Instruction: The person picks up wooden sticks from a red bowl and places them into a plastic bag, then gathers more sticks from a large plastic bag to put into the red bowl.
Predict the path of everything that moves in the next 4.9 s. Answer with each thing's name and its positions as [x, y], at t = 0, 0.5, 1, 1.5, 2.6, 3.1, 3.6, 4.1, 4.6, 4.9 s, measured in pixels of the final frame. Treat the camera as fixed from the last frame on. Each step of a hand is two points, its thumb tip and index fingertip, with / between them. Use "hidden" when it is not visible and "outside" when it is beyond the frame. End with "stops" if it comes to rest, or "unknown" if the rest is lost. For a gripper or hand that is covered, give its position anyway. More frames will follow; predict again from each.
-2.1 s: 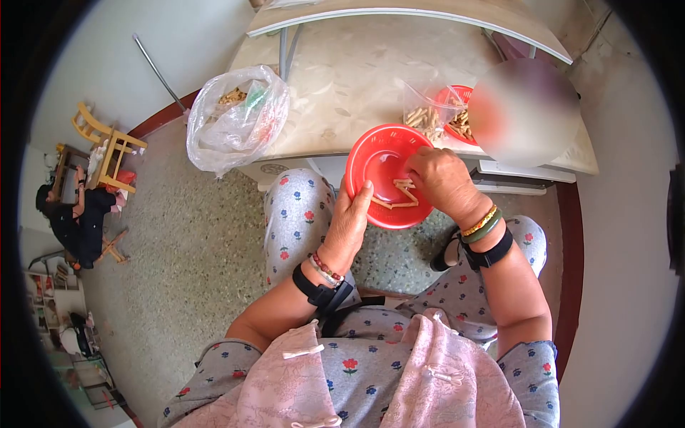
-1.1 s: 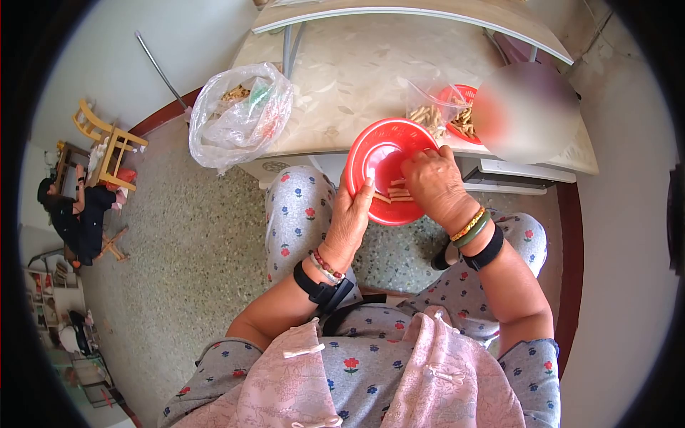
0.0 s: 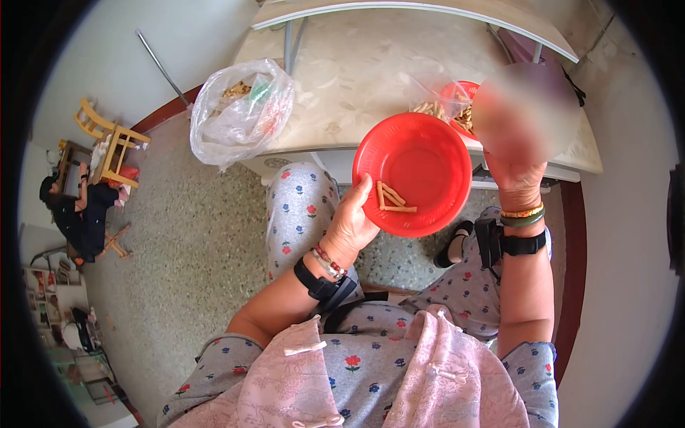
red plastic bowl: [412, 173] [406, 171] [401, 169] [400, 170] [398, 172] [366, 151] [417, 226] [420, 219] [410, 195] [398, 175]
short wooden stick: hidden hidden [477, 120] [474, 118] hidden hidden [535, 136] [527, 132] [522, 126] [516, 103]
right hand: [525, 124]/[514, 116] [502, 125]/[495, 121] [489, 121]/[478, 111] [485, 127]/[468, 93] [526, 198]/[507, 147] [519, 176]/[493, 128] [544, 153]/[523, 117] [536, 149]/[517, 118] [527, 143]/[516, 118] [519, 114]/[517, 106]

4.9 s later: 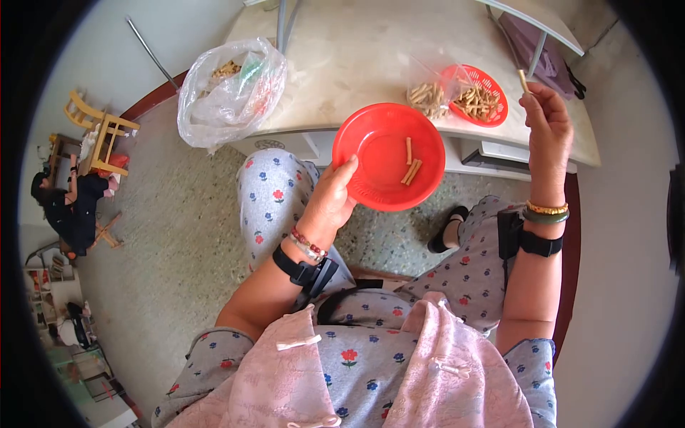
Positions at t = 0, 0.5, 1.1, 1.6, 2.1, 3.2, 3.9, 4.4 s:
red plastic bowl: [389, 156] [382, 150] [381, 146] [350, 137] [331, 158] [367, 145] [344, 156] [366, 167]
short wooden stick: [523, 81] [478, 55] hidden hidden hidden hidden hidden hidden
left hand: [355, 156]/[366, 145] [345, 151]/[356, 139] [344, 149]/[354, 135] [309, 147]/[321, 130] [284, 161]/[289, 154] [321, 147]/[330, 136] [303, 164]/[313, 146] [342, 169]/[343, 147]
right hand: [526, 94]/[524, 85] [488, 63]/[487, 57] [479, 62]/[478, 59] [424, 200]/[424, 199] [404, 239]/[405, 240] [410, 201]/[404, 197] [509, 84]/[503, 68] [391, 180]/[387, 172]

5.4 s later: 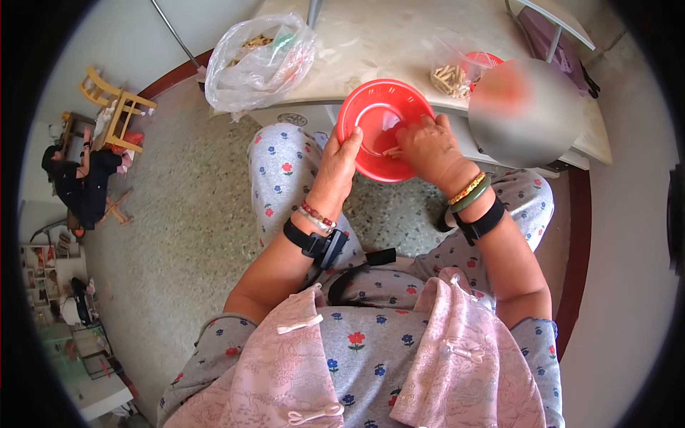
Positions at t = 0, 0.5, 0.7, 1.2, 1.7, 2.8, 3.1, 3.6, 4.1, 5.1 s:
red plastic bowl: [385, 129] [398, 133] [405, 136] [406, 135] [409, 138] [408, 139] [409, 141] [401, 130] stops
short wooden stick: hidden [425, 108] [445, 105] [463, 98] [466, 98] [478, 77] [472, 39] hidden hidden hidden
short wooden stick: [392, 150] [392, 150] [392, 150] [392, 150] [392, 150] [392, 150] [392, 150] [392, 150] [409, 156] [422, 119]
left hand: [357, 127]/[361, 117] [369, 129]/[378, 121] [373, 131]/[382, 123] [373, 130]/[382, 125] [377, 132]/[385, 126] [376, 132]/[385, 126] [378, 133]/[386, 126] [371, 127]/[376, 118] [380, 128]/[382, 117] [372, 128]/[378, 120]
right hand: [407, 148]/[411, 145] [427, 120]/[419, 115] [447, 107]/[432, 101] [469, 104]/[457, 98] [475, 103]/[461, 99] [490, 82]/[486, 76] [483, 43]/[483, 37] [442, 105]/[438, 97] [418, 150]/[419, 146] [429, 119]/[417, 107]

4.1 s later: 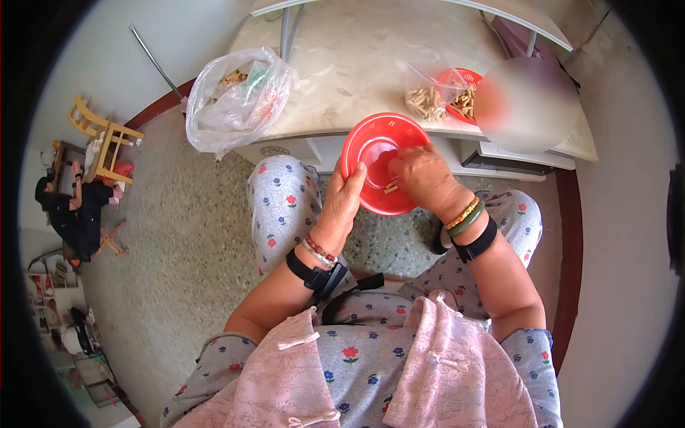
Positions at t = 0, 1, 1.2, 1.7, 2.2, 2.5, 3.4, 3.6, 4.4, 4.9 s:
short wooden stick: [392, 184] [400, 153] [410, 151] [410, 149] [416, 140] [421, 133] hidden hidden hidden hidden
short wooden stick: [392, 189] [392, 189] [392, 189] [392, 189] [392, 189] [392, 189] [392, 189] [392, 189] [394, 167] [395, 153]
right hand: [400, 178]/[401, 174] [407, 152]/[395, 141] [414, 146]/[400, 132] [413, 150]/[403, 135] [428, 140]/[411, 131] [428, 138]/[419, 121] [419, 121]/[418, 114] [390, 179]/[395, 173] [386, 175]/[390, 172] [400, 153]/[389, 146]

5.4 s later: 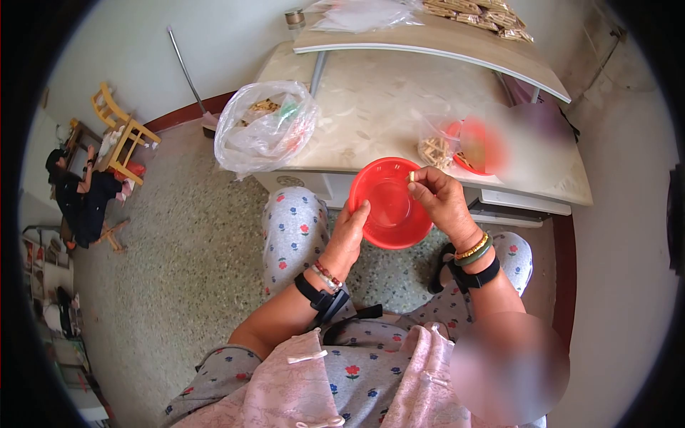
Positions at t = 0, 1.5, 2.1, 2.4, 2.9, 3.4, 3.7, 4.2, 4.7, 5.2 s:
red plastic bowl: [391, 203] [385, 201] [354, 139] [356, 130] [354, 128] [340, 127] stops
large plastic bag of sticks: [265, 126] [265, 126] [265, 126] [265, 126] [265, 126] [265, 126] [265, 125] [271, 130] [281, 130] [285, 133]
left hand: [365, 201]/[372, 192] [358, 200]/[365, 195] [330, 134]/[332, 136] [335, 127]/[336, 130] [340, 127]/[330, 125] [311, 142]/[309, 136] [244, 140]/[233, 116] [251, 163]/[255, 162] [238, 137]/[231, 143] [231, 156]/[232, 154]
right hand: [410, 186]/[410, 181] [463, 125]/[465, 117] [450, 134]/[453, 134] [454, 113]/[450, 117] [460, 128]/[470, 122] [471, 123]/[484, 108] [425, 110]/[422, 89] [248, 129]/[242, 120] [262, 117]/[264, 117] [254, 123]/[256, 114]

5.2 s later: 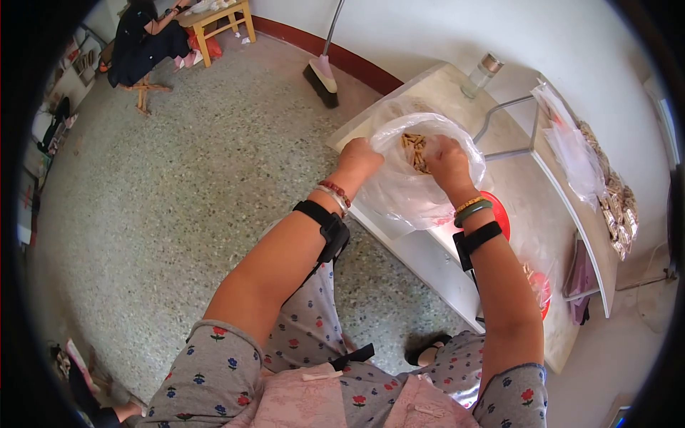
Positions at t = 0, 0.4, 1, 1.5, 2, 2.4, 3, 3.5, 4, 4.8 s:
large plastic bag of sticks: [422, 167] [423, 168] [421, 166] [426, 167] [426, 150] [433, 149] [430, 145] [431, 149] [428, 148] [434, 167]
left hand: [377, 156]/[374, 151] [380, 159]/[377, 153] [375, 154]/[382, 144] [395, 152]/[401, 149] [385, 133]/[387, 127] [390, 129]/[391, 118] [391, 121]/[393, 112] [388, 124]/[391, 115] [388, 123]/[387, 115] [410, 143]/[411, 132]
right hand: [427, 151]/[433, 142] [418, 144]/[420, 145] [415, 144]/[416, 147] [448, 135]/[448, 135] [454, 128]/[452, 119] [392, 141]/[382, 135] [394, 128]/[395, 130] [400, 140]/[396, 133] [396, 129]/[399, 124] [451, 200]/[459, 201]

